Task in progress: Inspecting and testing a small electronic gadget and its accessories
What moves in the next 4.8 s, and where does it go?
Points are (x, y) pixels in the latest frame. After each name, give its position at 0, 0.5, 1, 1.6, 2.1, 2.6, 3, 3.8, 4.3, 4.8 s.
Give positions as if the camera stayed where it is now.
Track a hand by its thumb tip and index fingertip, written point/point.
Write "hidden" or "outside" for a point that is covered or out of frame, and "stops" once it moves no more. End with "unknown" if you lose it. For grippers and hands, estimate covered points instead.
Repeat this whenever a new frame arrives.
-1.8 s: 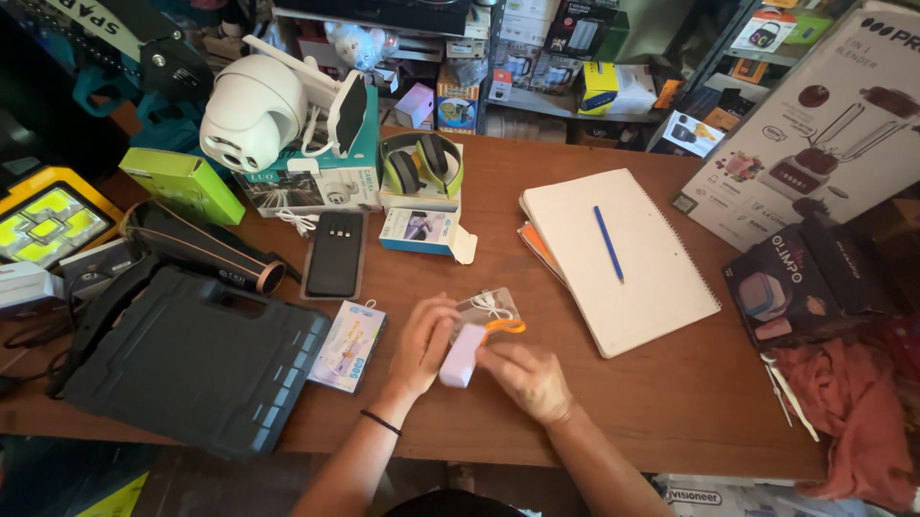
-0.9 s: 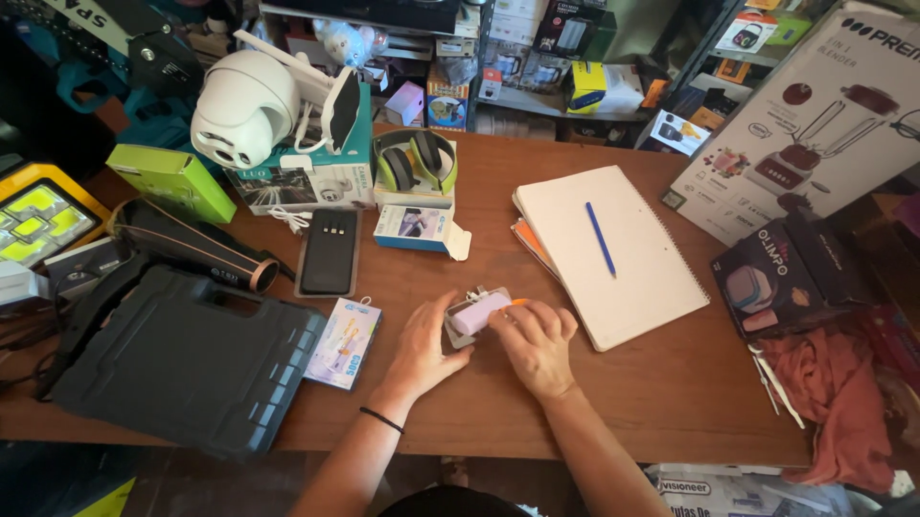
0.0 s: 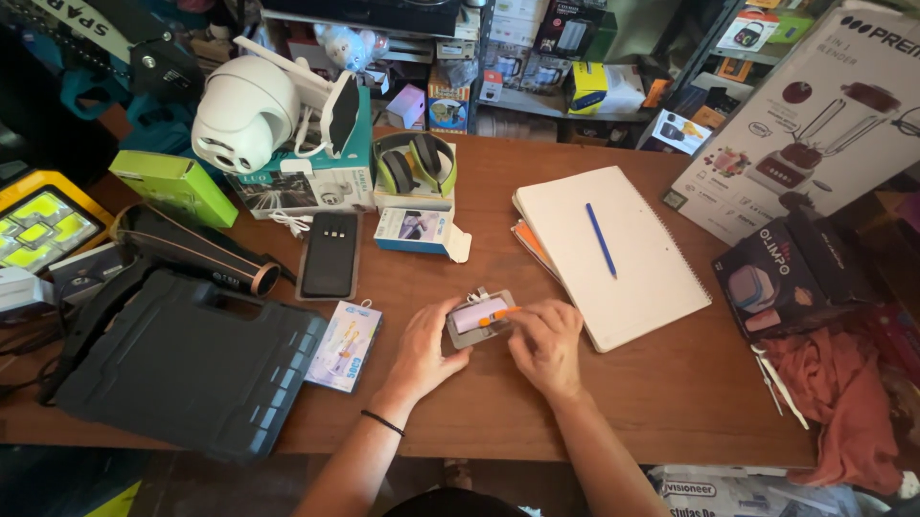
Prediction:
lilac mini power bank with orange strap: (479, 314) (482, 315) (481, 318) (468, 322) (413, 287) (415, 275) stops
small clear plastic tray: (480, 325) (484, 326) (484, 328) (473, 331) (418, 296) (419, 286) stops
small blue and white product box: (414, 230) (414, 230) (414, 230) (414, 230) (414, 230) (414, 230) (422, 230) (449, 219) (495, 338) (492, 345)
left hand: (469, 353)/(460, 300) (475, 349)/(472, 314) (472, 350)/(459, 300) (465, 350)/(454, 304) (405, 307)/(405, 266) (411, 303)/(406, 258) (414, 249)/(425, 228) (429, 218)/(433, 209) (456, 297)/(466, 287) (489, 335)/(488, 314)
right hand: (516, 330)/(506, 317) (513, 333)/(518, 302) (506, 338)/(514, 304) (492, 350)/(506, 302) (492, 346)/(508, 300) (494, 345)/(509, 301) (488, 344)/(507, 301) (494, 338)/(512, 298) (517, 337)/(523, 291) (499, 347)/(510, 303)

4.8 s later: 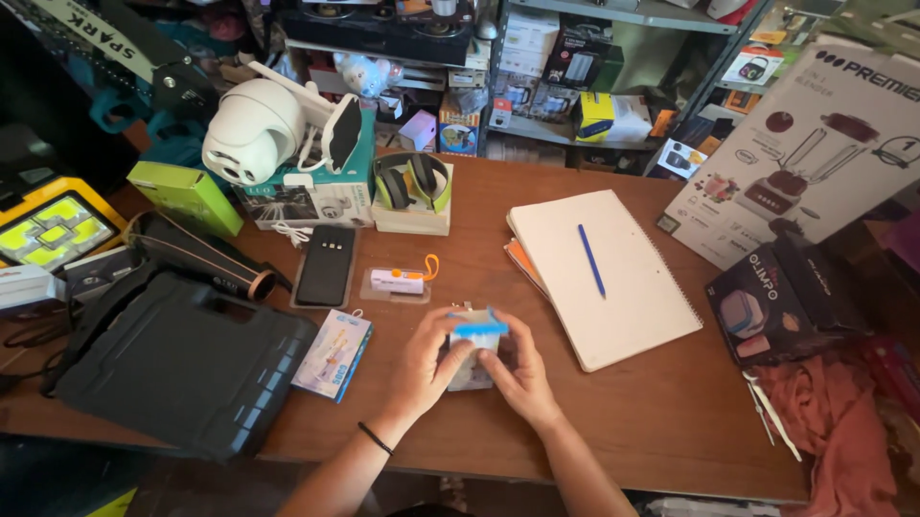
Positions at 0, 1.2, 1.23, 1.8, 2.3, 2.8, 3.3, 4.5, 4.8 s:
small blue and white product box: (474, 353) (472, 359) (472, 359) (471, 360) (476, 360) (471, 345) (448, 328) (455, 337) (481, 359)
left hand: (471, 342)/(470, 321) (470, 373)/(462, 334) (471, 374)/(461, 336) (479, 384)/(453, 339) (477, 382)/(470, 345) (463, 355)/(472, 342) (462, 358)/(468, 352) (465, 365)/(478, 358) (484, 378)/(483, 345)
right hand: (484, 357)/(496, 314) (498, 368)/(498, 339) (498, 368)/(498, 339) (504, 352)/(497, 336) (489, 366)/(492, 358) (489, 366)/(491, 359) (498, 360)/(493, 350) (499, 354)/(491, 347) (510, 353)/(490, 338)

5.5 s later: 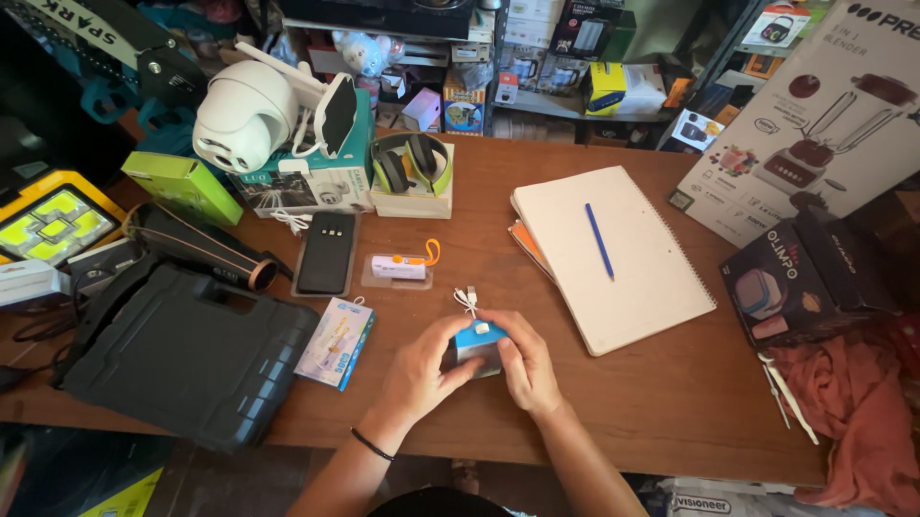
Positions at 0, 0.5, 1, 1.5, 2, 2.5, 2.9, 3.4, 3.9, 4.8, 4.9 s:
small blue and white product box: (477, 346) (441, 316) (456, 310) (465, 328) (466, 326) (461, 323) (459, 322) (469, 327) (421, 243) (399, 215) (398, 216)
left hand: (480, 360)/(470, 321) (440, 317)/(397, 290) (419, 312)/(407, 296) (477, 350)/(456, 297) (469, 353)/(481, 321) (488, 359)/(481, 321) (486, 357)/(480, 329) (486, 341)/(472, 312) (413, 264)/(419, 227) (398, 235)/(404, 228) (395, 237)/(402, 227)
right hand: (504, 339)/(480, 316) (475, 349)/(492, 296) (493, 331)/(501, 292) (471, 352)/(480, 316) (491, 343)/(480, 308) (491, 349)/(477, 315) (490, 349)/(477, 322) (480, 376)/(487, 301) (488, 339)/(511, 289) stops

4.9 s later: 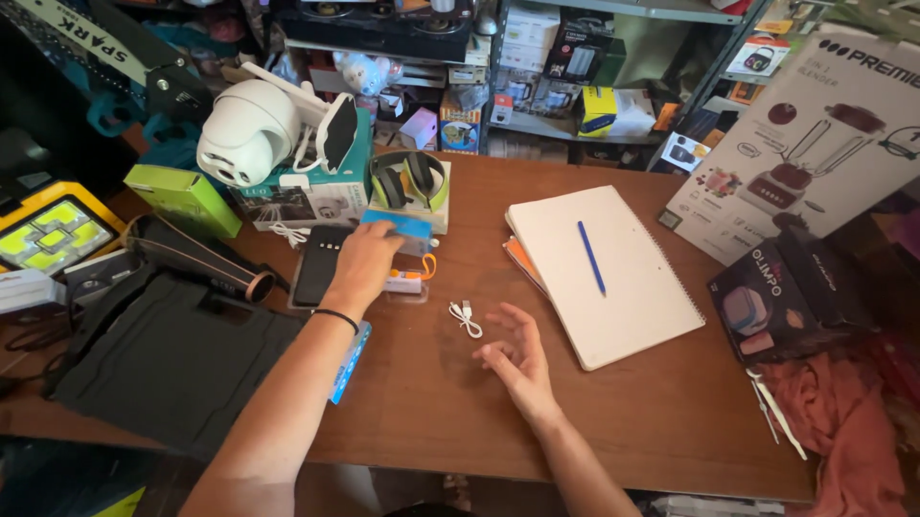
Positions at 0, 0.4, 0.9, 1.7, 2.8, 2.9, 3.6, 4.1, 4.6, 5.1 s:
small blue and white product box: (349, 362) (349, 362) (330, 370) (451, 358) (453, 375) (454, 375) (434, 378) (434, 389) (445, 387) (427, 378)
left hand: (395, 253)/(402, 243) (399, 251)/(407, 243) (365, 335)/(335, 323) (485, 362)/(439, 320) (482, 384)/(457, 331) (469, 386)/(458, 336) (459, 390)/(467, 350) (467, 400)/(471, 352) (464, 401)/(447, 342) (457, 396)/(434, 336)
right hand: (487, 349)/(504, 305) (490, 347)/(505, 304) (486, 351)/(501, 307) (468, 373)/(474, 341) (479, 395)/(470, 332) (485, 370)/(475, 331) (474, 375)/(472, 338) (478, 374)/(465, 361) (489, 358)/(479, 322) (470, 375)/(465, 362)

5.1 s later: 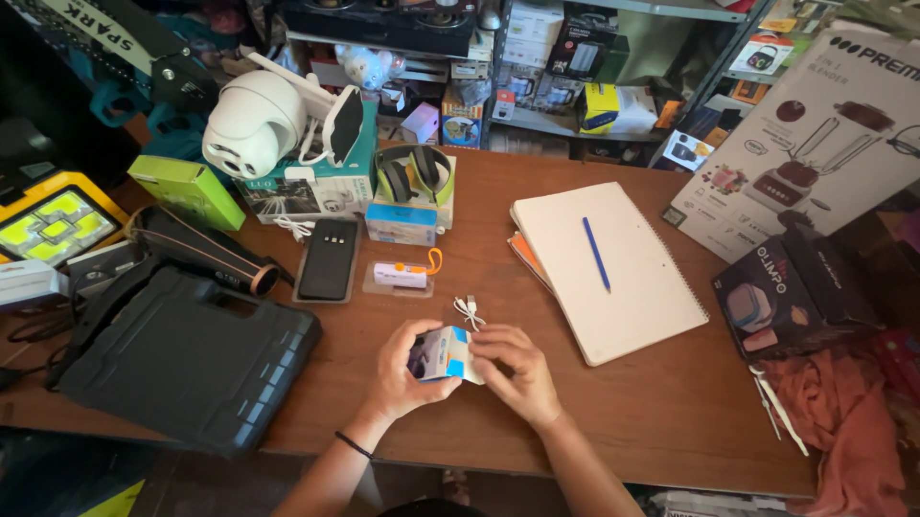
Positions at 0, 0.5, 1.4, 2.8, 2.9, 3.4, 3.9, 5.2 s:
small blue and white product box: (440, 355) (441, 348) (453, 359) (423, 314) (411, 321) (415, 366) (411, 365) (473, 264)
light blue mini power bank with orange strap: hidden hidden hidden (484, 319) (489, 314) (475, 302) (421, 277) (530, 229)
left hand: (462, 382)/(439, 323) (462, 382)/(431, 319) (475, 411)/(458, 331) (424, 305)/(403, 292) (406, 314)/(385, 306) (407, 375)/(399, 360) (404, 372)/(396, 359) (503, 295)/(464, 251)
right hand: (475, 362)/(470, 348) (482, 377)/(465, 375) (462, 387)/(472, 324) (505, 329)/(500, 307) (508, 324)/(508, 301) (480, 317)/(489, 291) (429, 290)/(436, 268) (544, 251)/(544, 224)

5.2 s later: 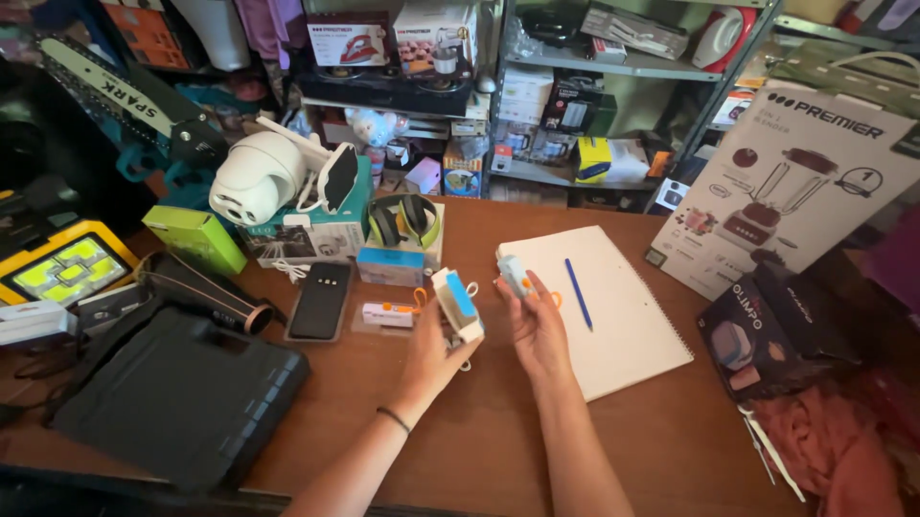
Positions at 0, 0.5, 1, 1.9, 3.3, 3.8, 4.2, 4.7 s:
small blue and white product box: (457, 307) (479, 269) stops
light blue mini power bank with orange strap: (515, 277) (524, 278) (513, 294) (419, 336) (421, 366) stops
left hand: (484, 338)/(450, 296) (497, 297)/(457, 266) (487, 319)/(464, 283) (433, 335)/(423, 330) (420, 346)/(428, 336) (421, 351)/(427, 339) (425, 355)/(433, 348) (421, 352)/(433, 347)
right hand: (527, 297)/(528, 273) (544, 292)/(547, 280) (547, 293)/(533, 289) (445, 361)/(446, 326) (434, 358)/(435, 338) (435, 354)/(439, 346) (439, 343)/(443, 348) (425, 370)/(433, 350)

